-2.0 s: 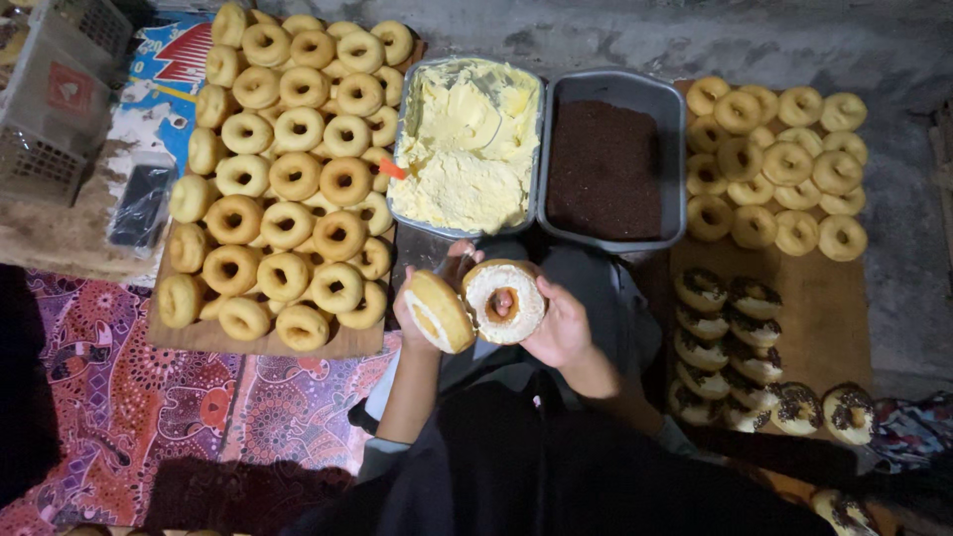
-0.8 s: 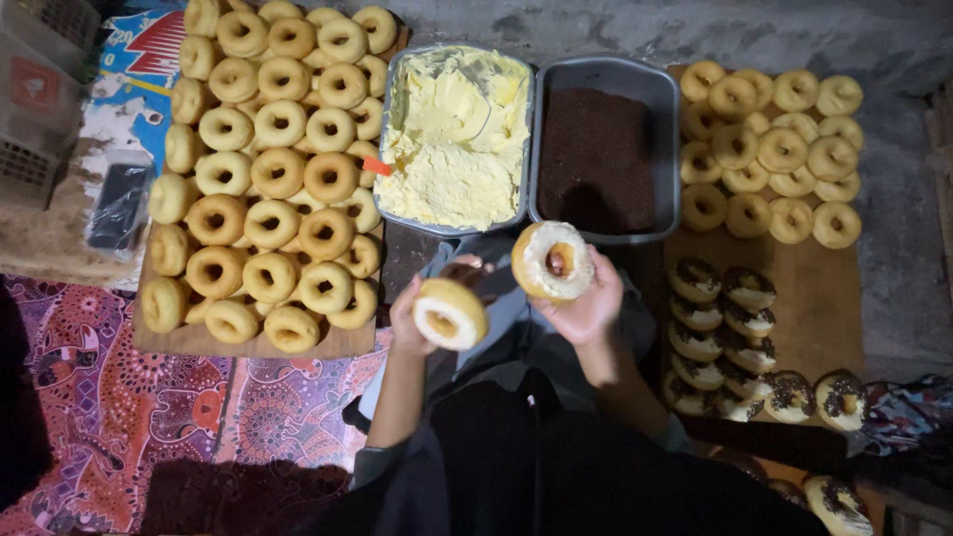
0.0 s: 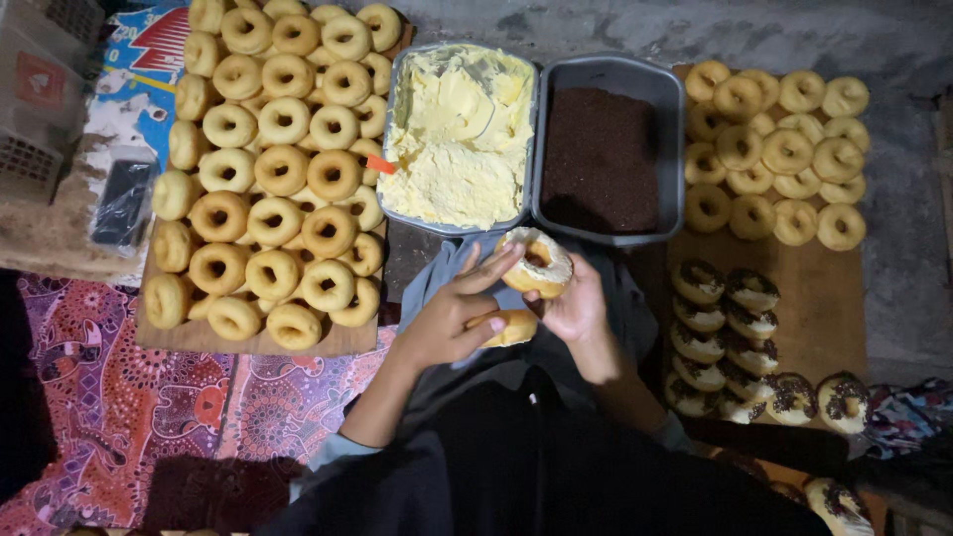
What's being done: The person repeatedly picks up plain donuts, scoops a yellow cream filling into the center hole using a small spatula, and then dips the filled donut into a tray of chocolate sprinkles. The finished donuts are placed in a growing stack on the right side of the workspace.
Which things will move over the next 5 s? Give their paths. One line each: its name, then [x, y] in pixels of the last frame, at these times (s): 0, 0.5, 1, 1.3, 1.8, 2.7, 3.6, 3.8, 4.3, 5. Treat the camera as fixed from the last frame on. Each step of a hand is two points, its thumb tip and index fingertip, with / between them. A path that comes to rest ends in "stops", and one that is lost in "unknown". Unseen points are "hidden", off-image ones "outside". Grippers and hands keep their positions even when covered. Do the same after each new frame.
ring donut with cream and sprinkles: [506, 328] [500, 324] [467, 267] [482, 284] [487, 258] [497, 275] [505, 267] [512, 274] [582, 199] [668, 237]
ring donut with cream and sprinkles: [533, 262] [544, 257] [490, 277] [500, 251] [567, 204] [728, 272] [808, 388] stops
left hand: [500, 325]/[493, 324] [496, 332]/[500, 320] [440, 252]/[476, 246] [461, 256]/[491, 246] [455, 237]/[488, 227] [477, 244]/[515, 243] [492, 239]/[527, 235] [498, 245]/[534, 248] [501, 239]/[525, 244] [493, 236]/[516, 232]
right hand: [564, 250]/[533, 241] [578, 245]/[548, 236] [501, 310]/[488, 285] [505, 272]/[502, 240] [580, 208]/[572, 182] [771, 282]/[767, 266] [870, 383]/[877, 386] [874, 357]/[897, 359] [608, 184]/[603, 176] [718, 225]/[700, 218]

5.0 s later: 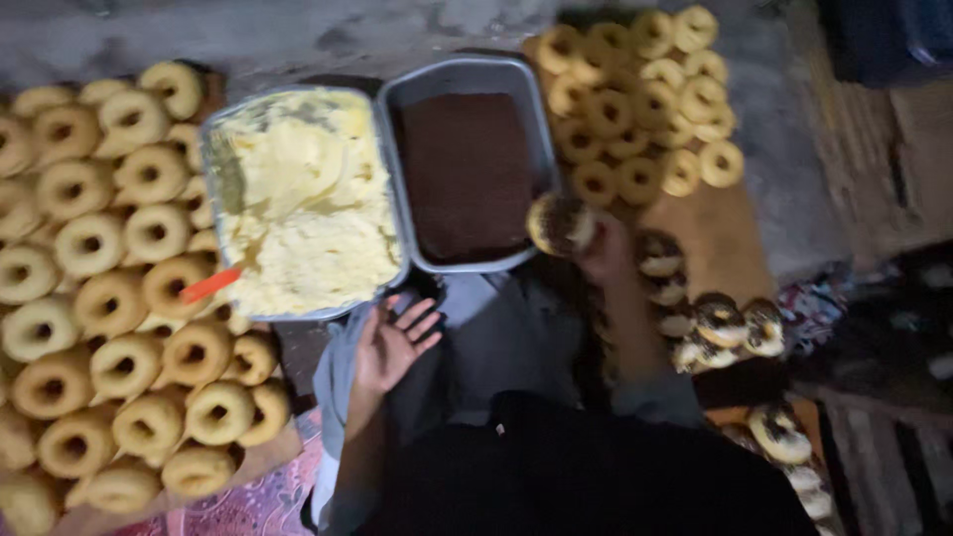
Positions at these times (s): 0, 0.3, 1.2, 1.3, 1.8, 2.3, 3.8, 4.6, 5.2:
ring donut with cream and sprinkles: [560, 225] [740, 270] [706, 290] stops
golden ring donut: [639, 180] [639, 180] [639, 180] [633, 169] [578, 212] [502, 271] [265, 270] [272, 306] [339, 357]
golden ring donut: [594, 185] [594, 185] [594, 185] [594, 185] [618, 186] [485, 315] [278, 366] [291, 350] [318, 358]
left hand: [372, 310]/[397, 297] [374, 304]/[401, 291] [380, 299]/[406, 286] [378, 299]/[405, 286] [391, 301]/[412, 288] [497, 343]/[493, 314] [231, 389]/[253, 356] [251, 370]/[269, 340] [285, 380]/[301, 341]
right hand: [599, 212]/[580, 208] [773, 275]/[769, 266] [639, 187]/[651, 174] [619, 177]/[631, 163] [625, 185]/[641, 177] [496, 293]/[504, 276] [274, 309]/[255, 285] [277, 354]/[256, 331] [343, 376]/[339, 352]

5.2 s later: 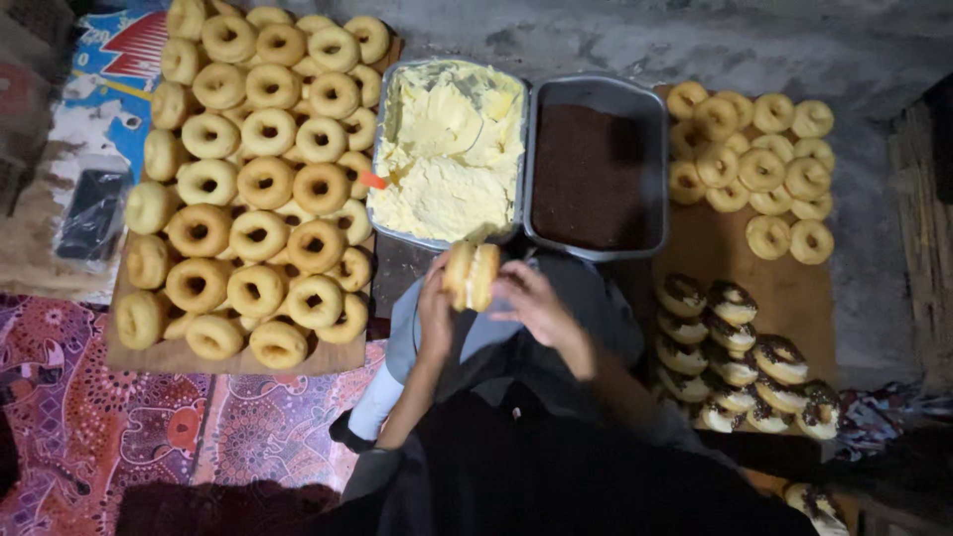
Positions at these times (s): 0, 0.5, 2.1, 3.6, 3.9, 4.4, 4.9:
golden ring donut: [484, 277] [540, 257] [572, 191] [785, 337] stops
golden ring donut: [460, 275] [489, 283] [512, 304] [568, 326] [601, 189] [603, 225] [818, 310]
left hand: [443, 276]/[455, 255] [457, 279]/[488, 264] [482, 289]/[507, 283] [554, 289]/[575, 294] [500, 267]/[519, 262] [497, 265]/[518, 261] [502, 251]/[527, 249]
right hand: [483, 293]/[484, 274] [528, 302]/[525, 265] [575, 196]/[583, 177] [618, 308]/[608, 291] [604, 195]/[608, 181] [638, 217]/[630, 214] [856, 313]/[862, 306]

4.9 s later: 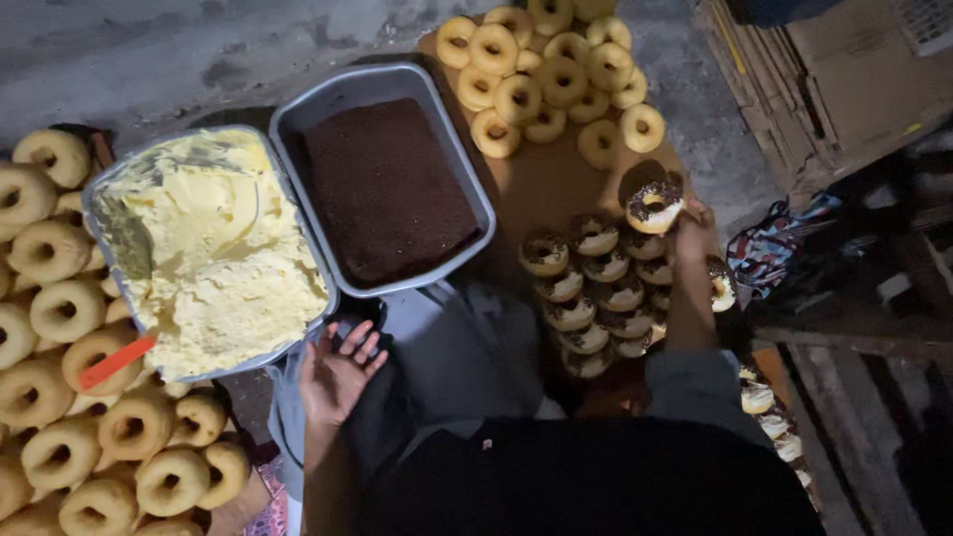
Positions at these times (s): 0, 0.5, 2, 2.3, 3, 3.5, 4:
golden ring donut: [654, 205] [622, 203] stops
golden ring donut: [600, 143] [600, 143] [371, 333] [292, 362] [418, 326] [396, 331] [377, 389]
golden ring donut: [642, 128] [642, 128] [375, 327] [254, 406] [328, 383] [370, 370] [342, 436]
small spatula with orange handle: [118, 360] [118, 360] [118, 360] [118, 360] [166, 267] [202, 198] [340, 290]
left hand: [307, 345]/[334, 325] [312, 342]/[339, 321] [311, 391]/[294, 363] [217, 452]/[197, 433] [340, 393]/[322, 350] [305, 411]/[330, 354] [270, 497]/[295, 406]
right hand: [680, 202]/[681, 192] [665, 199]/[671, 191] [365, 333]/[358, 305] [255, 458]/[226, 439] [147, 335]/[149, 321] [213, 200]/[201, 191] [355, 299]/[335, 283]

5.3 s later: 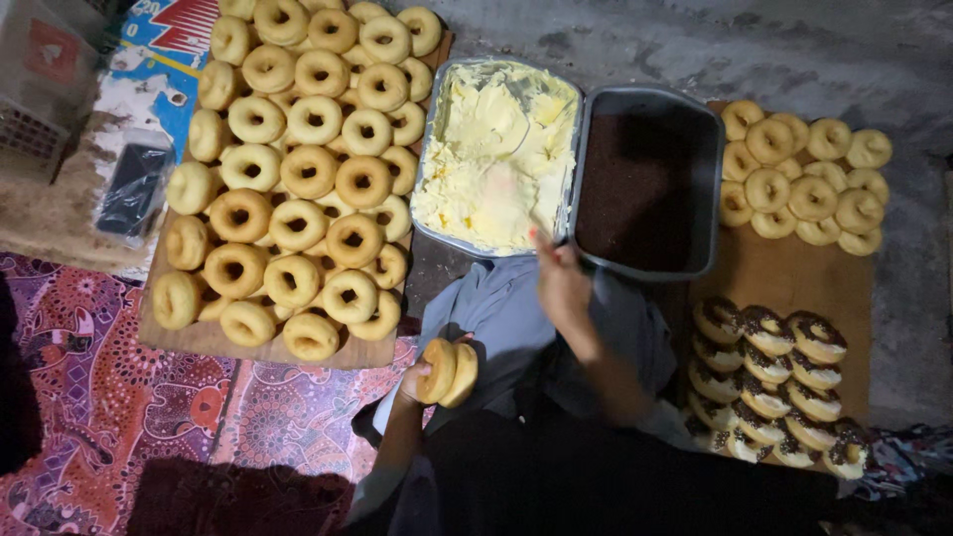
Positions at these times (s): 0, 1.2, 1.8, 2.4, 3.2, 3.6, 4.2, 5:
golden ring donut: [435, 371] [436, 369] [448, 331] [483, 292] [467, 311] [431, 312] [435, 277] [478, 299]
golden ring donut: [462, 375] [462, 373] [475, 329] [542, 303] [592, 136] [572, 223] [466, 204] [510, 253]
small spatula with orange handle: [538, 240] [494, 234] [461, 201] [424, 165] stops
left hand: [426, 370]/[465, 339] [428, 370]/[471, 338] [431, 328]/[443, 316] [477, 284]/[492, 294] [439, 307]/[463, 298] [399, 312]/[418, 299] [396, 276]/[425, 259] [435, 287]/[469, 273]
right hand: [544, 265]/[533, 235] [506, 253]/[491, 229] [413, 178]/[406, 148] [561, 301]/[548, 286] [584, 161]/[593, 130] [565, 247]/[552, 224] [463, 232]/[456, 207] [501, 292]/[494, 257]

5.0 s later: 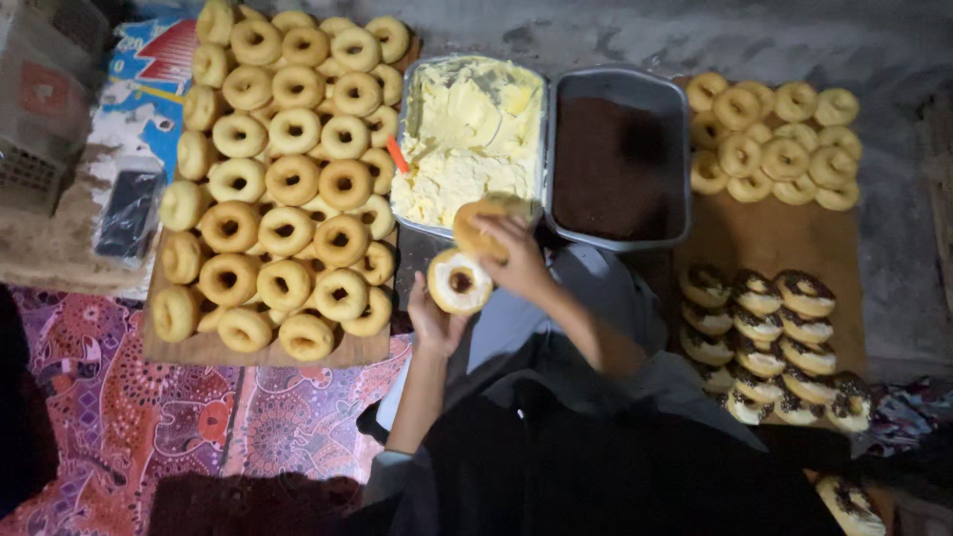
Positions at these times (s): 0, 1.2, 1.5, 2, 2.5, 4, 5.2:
golden ring donut: [460, 280] [530, 277] [538, 285] [542, 295] [535, 281] [596, 192] [892, 352]
golden ring donut: [482, 229] [565, 267] [611, 174] [629, 203] [914, 358] [880, 385] [880, 385]
left hand: [417, 272]/[449, 255] [515, 261]/[542, 255] [508, 265]/[534, 260] [517, 274]/[546, 275] [513, 258]/[543, 263] [544, 250]/[567, 248] [559, 242]/[582, 243]
right hand: [478, 268]/[467, 234] [567, 297]/[574, 269] [605, 184]/[606, 167] [658, 202]/[646, 190] [939, 376]/[936, 358] [588, 204]/[593, 189] [936, 350]/[946, 358]

